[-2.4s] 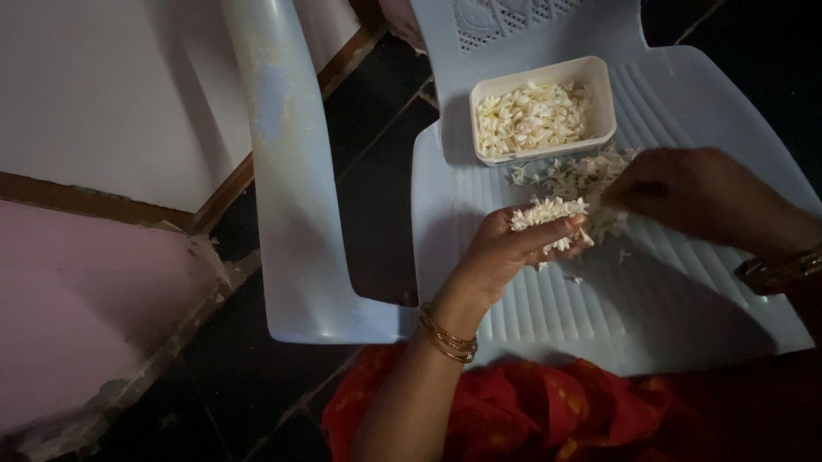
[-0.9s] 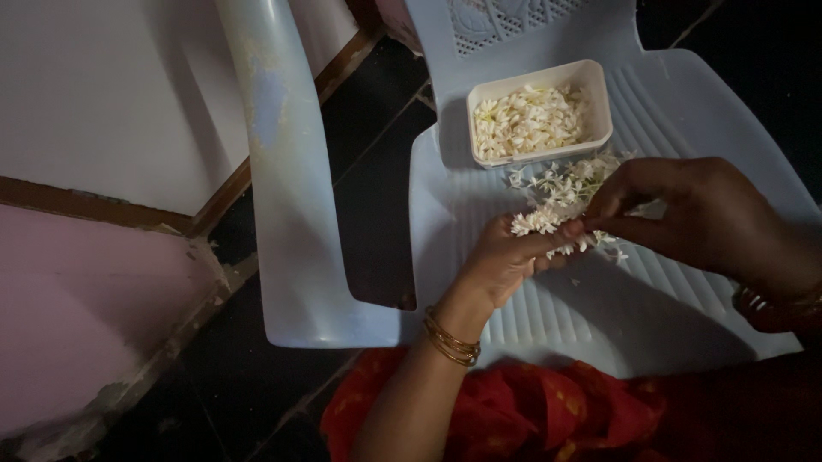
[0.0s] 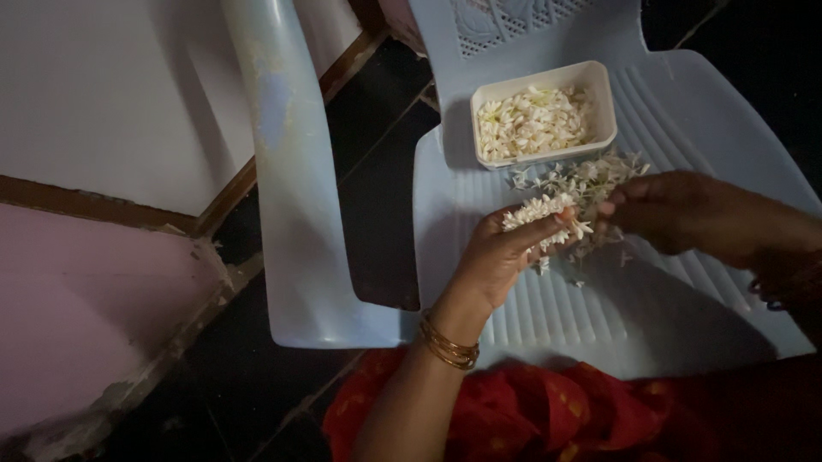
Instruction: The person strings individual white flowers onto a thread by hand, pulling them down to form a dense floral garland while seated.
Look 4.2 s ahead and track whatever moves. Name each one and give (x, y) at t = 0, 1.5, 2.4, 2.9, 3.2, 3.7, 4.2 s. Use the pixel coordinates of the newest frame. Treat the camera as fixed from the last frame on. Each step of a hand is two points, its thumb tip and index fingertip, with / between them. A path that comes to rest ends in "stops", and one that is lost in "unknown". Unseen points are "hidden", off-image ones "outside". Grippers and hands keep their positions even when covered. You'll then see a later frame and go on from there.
white flower garland: (539, 213) (543, 215) (535, 208) (537, 207) (561, 215) (542, 204) (531, 197)
left hand: (557, 218)/(564, 208) (558, 225)/(567, 216) (555, 219)/(552, 204) (554, 213)/(554, 203) (577, 233)/(584, 213) (568, 215)/(566, 204) (549, 209)/(541, 193)
right hand: (619, 209)/(629, 236) (590, 204)/(602, 196) (610, 197)/(620, 197) (643, 146)/(625, 174) (634, 153)/(579, 169) (602, 181)/(595, 160) (631, 135)/(576, 176)

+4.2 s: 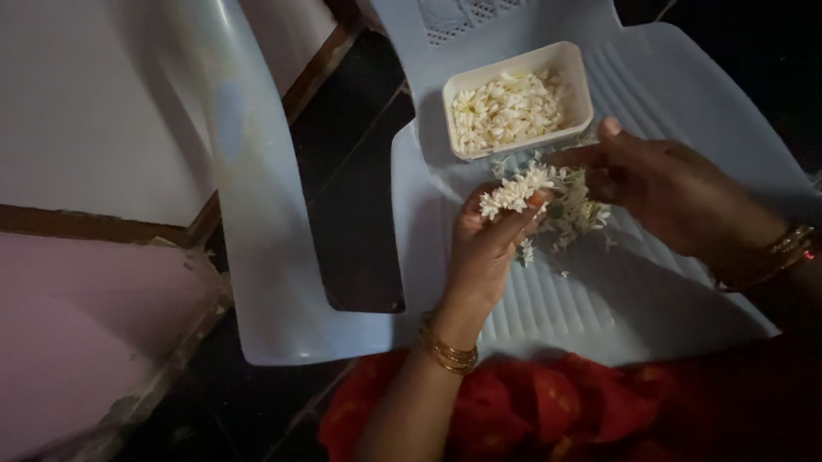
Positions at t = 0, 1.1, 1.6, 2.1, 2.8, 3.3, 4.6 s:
white flower garland: (514, 193) (522, 200) (528, 203) (492, 189) (490, 195) (491, 193) (513, 204)
thin white thread: hidden (568, 197) (574, 195) (593, 161) (658, 161) (664, 159) hidden
left hand: (532, 205)/(523, 189) (545, 214)/(539, 179) (552, 216)/(556, 199) (516, 193)/(514, 187) (518, 194)/(522, 187) (519, 192)/(523, 184) (546, 201)/(547, 195)
right hand: (612, 126)/(559, 170) (604, 164)/(587, 203) (594, 191)/(603, 198) (667, 176)/(681, 167) (583, 259)/(594, 254) (573, 260)/(594, 262) (568, 214)/(563, 204)

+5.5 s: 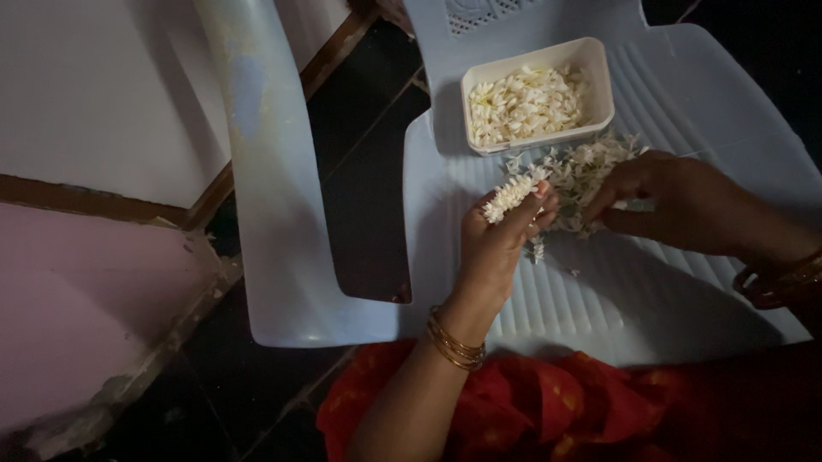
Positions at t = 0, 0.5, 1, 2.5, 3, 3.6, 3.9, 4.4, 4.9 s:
white flower garland: (510, 196) (509, 198) (511, 199) (523, 202) (526, 200) (495, 187) stops
left hand: (541, 190)/(546, 186) (540, 192)/(546, 189) (543, 194)/(546, 192) (553, 200)/(556, 189) (555, 203)/(554, 186) (522, 184)/(526, 176) stops
right hand: (597, 228)/(594, 214) (596, 237)/(597, 230) (590, 243)/(592, 235) (593, 200)/(580, 190) (582, 207)/(569, 190) (599, 241)/(598, 210) (626, 200)/(634, 182) (669, 196)/(662, 184) (660, 221)/(668, 214)

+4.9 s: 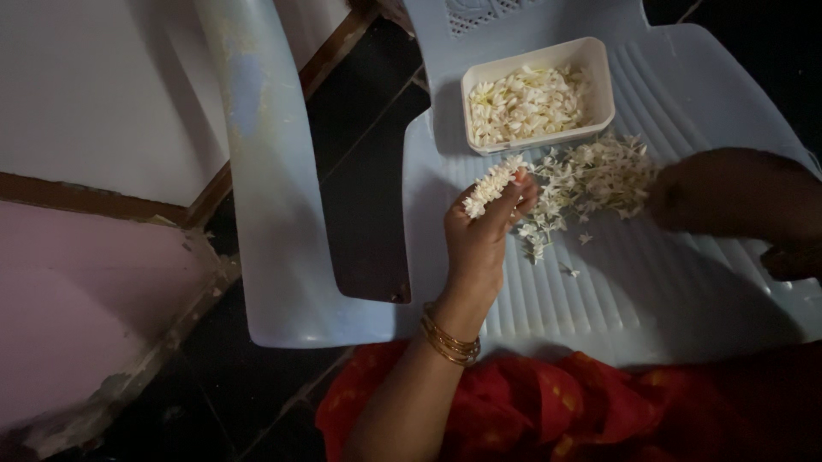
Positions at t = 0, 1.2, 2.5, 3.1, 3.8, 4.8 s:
white flower garland: (492, 187) (522, 195) (507, 191) stops
small white flower: hidden (604, 220) (551, 192) stops
left hand: (521, 181)/(524, 175) (549, 196)/(554, 190) (535, 189)/(541, 185) (529, 186)/(533, 184) stops
right hand: (663, 221)/(670, 213) (629, 215)/(620, 202) (607, 246)/(601, 236) (576, 241)/(568, 224) (563, 244)/(550, 233) (552, 247)/(540, 234)

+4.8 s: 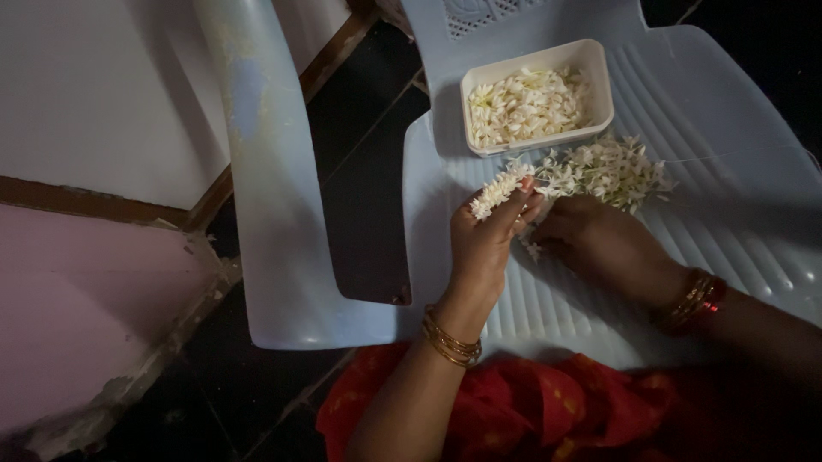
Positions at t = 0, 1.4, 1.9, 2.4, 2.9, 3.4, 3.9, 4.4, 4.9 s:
white flower garland: (500, 191) (505, 195) (514, 196) (526, 205) (528, 206) (527, 206) (516, 200) (497, 189) (495, 190)
small white flower: (542, 191) (548, 196) (562, 207) hidden hidden hidden hidden hidden hidden
small white flower: hidden (576, 198) (575, 218) (574, 222) (573, 224) (573, 222) hidden hidden hidden
left hand: (527, 186)/(531, 181) (535, 190)/(539, 188) (540, 201)/(541, 193) (548, 216)/(550, 214) (550, 218)/(555, 213) (558, 214)/(558, 212) (541, 206)/(544, 188) (526, 186)/(527, 187) (524, 186)/(526, 184)
right hand: (550, 248)/(538, 235) (598, 202)/(592, 202) (585, 222)/(587, 216) (582, 230)/(582, 200) (579, 225)/(590, 194) (578, 218)/(594, 182) (583, 232)/(581, 199) (575, 239)/(561, 224) (553, 247)/(532, 238)

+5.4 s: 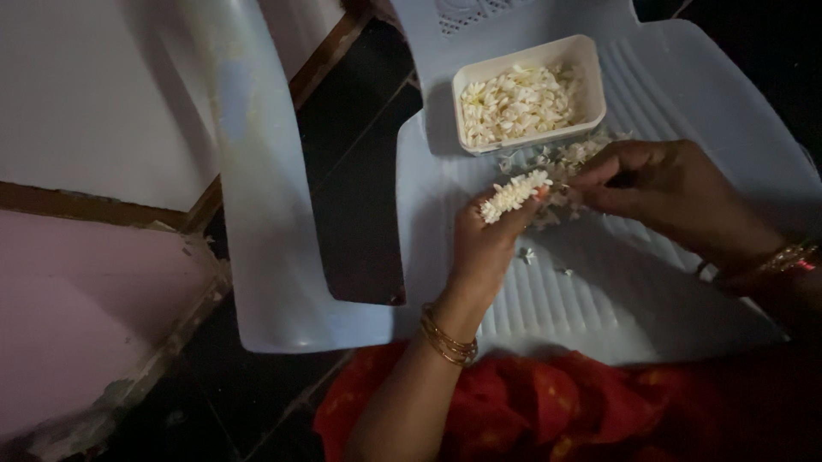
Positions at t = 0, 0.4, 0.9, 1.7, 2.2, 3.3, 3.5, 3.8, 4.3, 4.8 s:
white flower garland: (512, 195) (520, 198) (521, 200) (535, 205) (527, 203) (529, 204) (529, 201) stops
left hand: (535, 201)/(535, 182) (551, 199)/(549, 192) (547, 203)/(544, 190) (555, 213)/(560, 201) (549, 208)/(551, 188) (547, 208)/(550, 193) (546, 211)/(552, 195) (550, 211)/(555, 196) (550, 211)/(562, 199) (543, 211)/(551, 197)
right hand: (592, 200)/(577, 190) (583, 203)/(570, 191) (578, 207)/(566, 194) (584, 184)/(571, 199) (587, 161)/(596, 204) (573, 193)/(587, 185) (576, 193)/(593, 185) (578, 194)/(586, 186) (575, 200)/(584, 184) (589, 196)/(590, 185)

